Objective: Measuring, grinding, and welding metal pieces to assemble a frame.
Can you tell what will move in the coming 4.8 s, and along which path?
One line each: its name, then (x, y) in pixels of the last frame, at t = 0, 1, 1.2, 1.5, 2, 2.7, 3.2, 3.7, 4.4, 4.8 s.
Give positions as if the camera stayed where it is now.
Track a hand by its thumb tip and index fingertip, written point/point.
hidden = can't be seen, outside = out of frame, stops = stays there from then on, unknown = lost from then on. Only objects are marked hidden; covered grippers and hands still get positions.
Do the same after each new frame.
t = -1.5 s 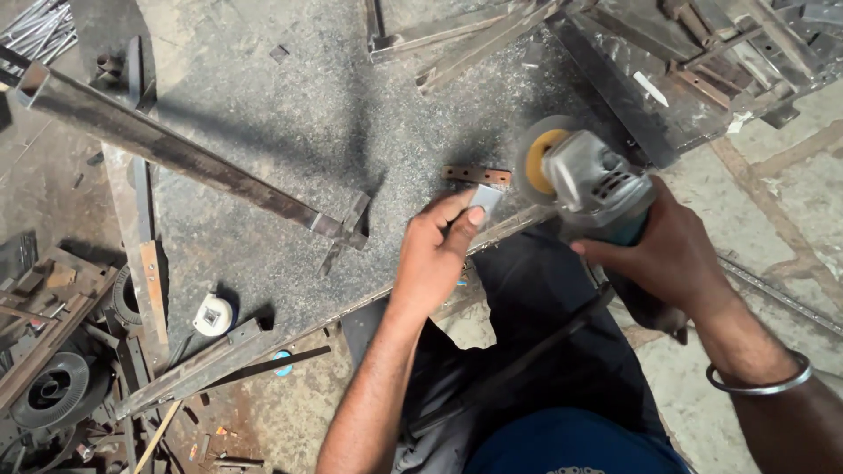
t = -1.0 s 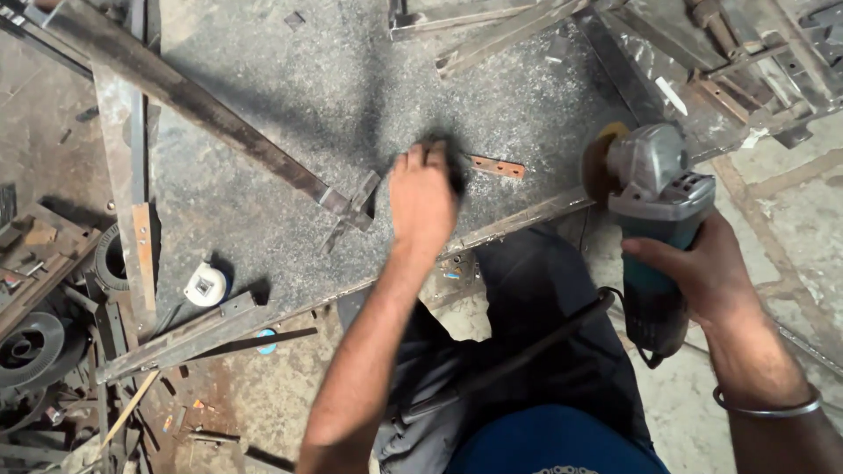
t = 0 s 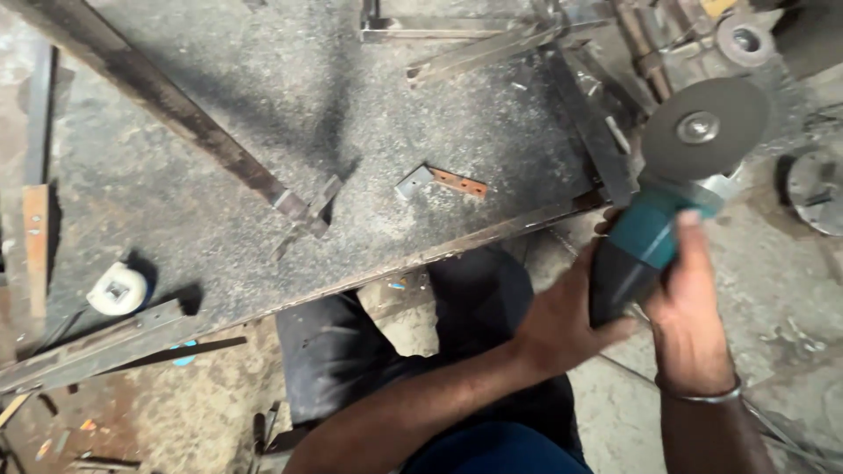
teal angle grinder: (659, 217) (628, 118) (638, 117) (640, 118) (667, 119) (769, 108) hidden hidden (618, 268) (531, 261)
left hand: (636, 333)/(598, 240) (432, 191)/(400, 161) (429, 189)/(404, 161) (424, 190)/(406, 169) (418, 183)/(403, 167) (413, 191)/(399, 173) (421, 191)/(408, 169) (446, 204)/(432, 179) (579, 304)/(588, 257) (535, 291)/(507, 270)
right hand: (692, 213)/(643, 195) (621, 134)/(635, 112) (626, 137)/(633, 121) (628, 145)/(641, 120) (650, 139)/(661, 110) (756, 126)/(766, 103) unknown

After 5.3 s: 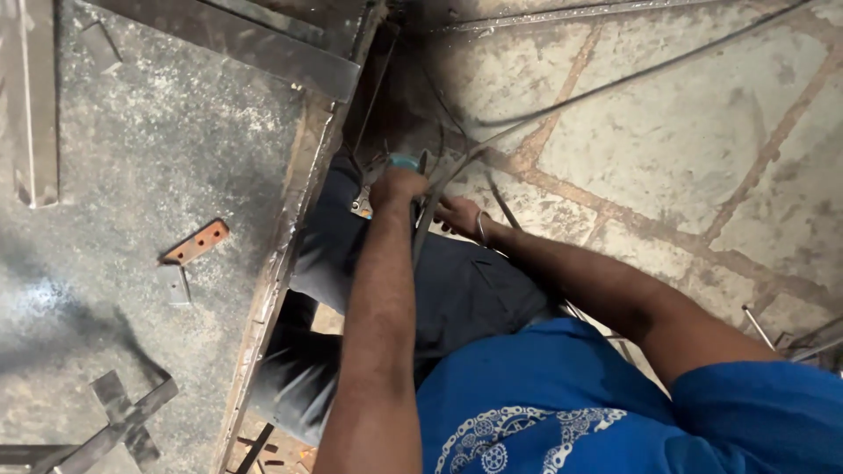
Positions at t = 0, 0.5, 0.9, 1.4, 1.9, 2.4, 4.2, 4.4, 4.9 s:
teal angle grinder: (406, 163) (412, 185) (413, 177) (469, 200) (622, 98) outside outside hidden hidden
left hand: (420, 182)/(401, 181) (421, 188)/(403, 194) (427, 192)/(414, 196) (454, 189)/(443, 182) (432, 175)/(421, 168) (380, 307)/(359, 261) (327, 389)/(309, 351) (293, 411)/(278, 375) outside
right hand: (434, 204)/(432, 208) (415, 206)/(407, 218) (415, 183)/(405, 214) (459, 179)/(456, 204) (613, 104)/(614, 113) outside outside outside (127, 337)/(82, 341)

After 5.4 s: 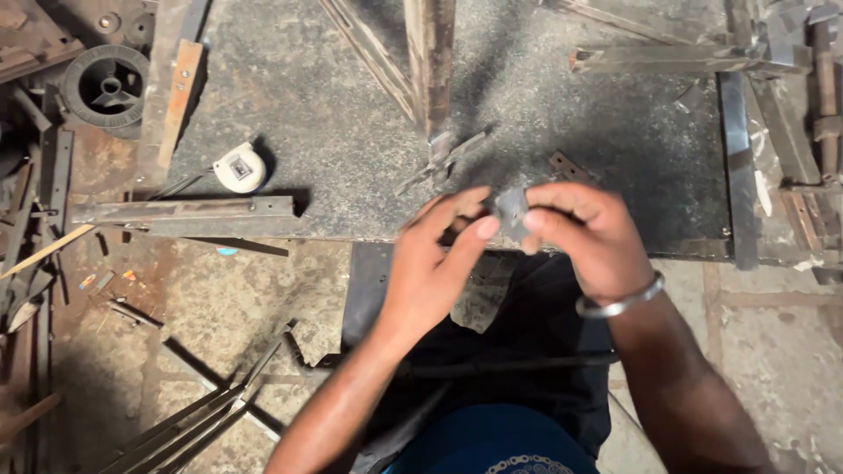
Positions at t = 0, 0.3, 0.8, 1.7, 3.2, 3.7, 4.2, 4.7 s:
short grey square tube piece: (511, 213) (507, 225) (506, 230) outside outside outside stops
left hand: (490, 224)/(485, 193) (489, 213)/(505, 206) (493, 212)/(518, 203) outside outside outside outside outside
right hand: (536, 218)/(527, 205) (529, 240)/(512, 222) (533, 247)/(496, 233) outside outside outside outside outside

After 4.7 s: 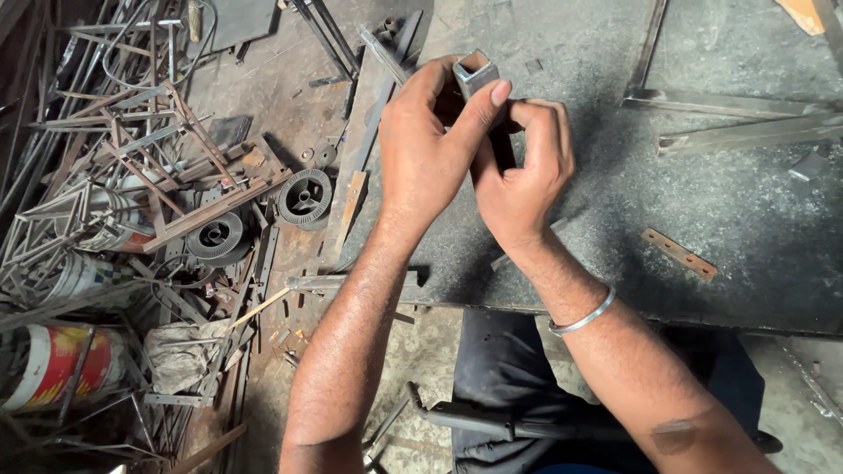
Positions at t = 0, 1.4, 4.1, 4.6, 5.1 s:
black welding torch: (474, 423) (480, 425) (492, 342) (554, 339) (511, 409)
left hand: (504, 89)/(472, 67) (449, 96)/(422, 108) unknown
right hand: (485, 119)/(507, 115) (482, 441)/(480, 415) (469, 354)/(487, 309) (550, 369)/(561, 325) (478, 306)/(492, 292)

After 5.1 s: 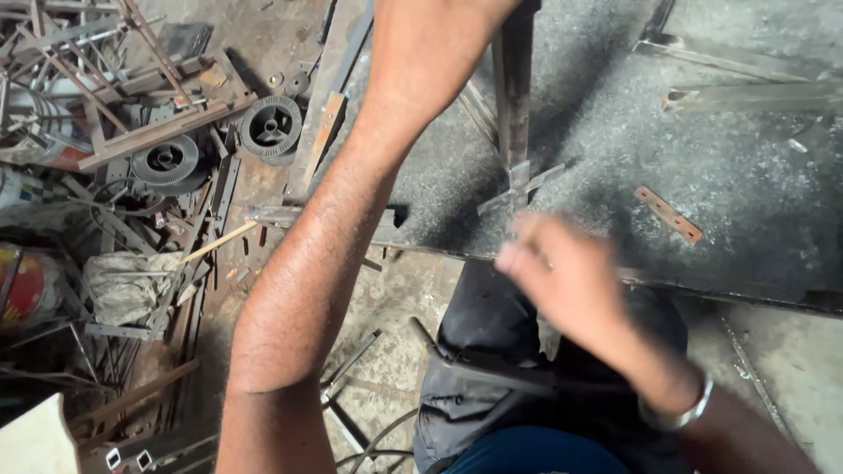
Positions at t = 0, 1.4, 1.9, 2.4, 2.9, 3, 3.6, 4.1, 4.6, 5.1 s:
rusty flat strip with holes: (669, 213) hidden hidden hidden (530, 162) (512, 24) outside outside outside outside
left hand: outside (262, 142)/(265, 133) (444, 190)/(432, 196) (671, 198)/(683, 171) (505, 222)/(499, 207) (479, 116)/(463, 103) outside outside (572, 3)/outside (573, 5)/outside
right hand: (503, 253)/(519, 241) (538, 43)/(545, 39) unknown

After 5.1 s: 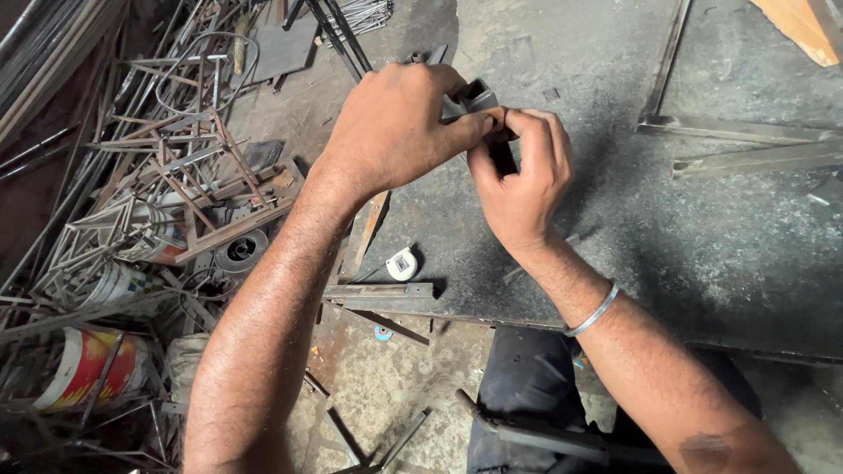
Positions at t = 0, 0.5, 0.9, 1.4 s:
right hand: (481, 134)/(497, 119) (479, 135)/(505, 123) (480, 135)/(503, 125) (464, 122)/(498, 88)

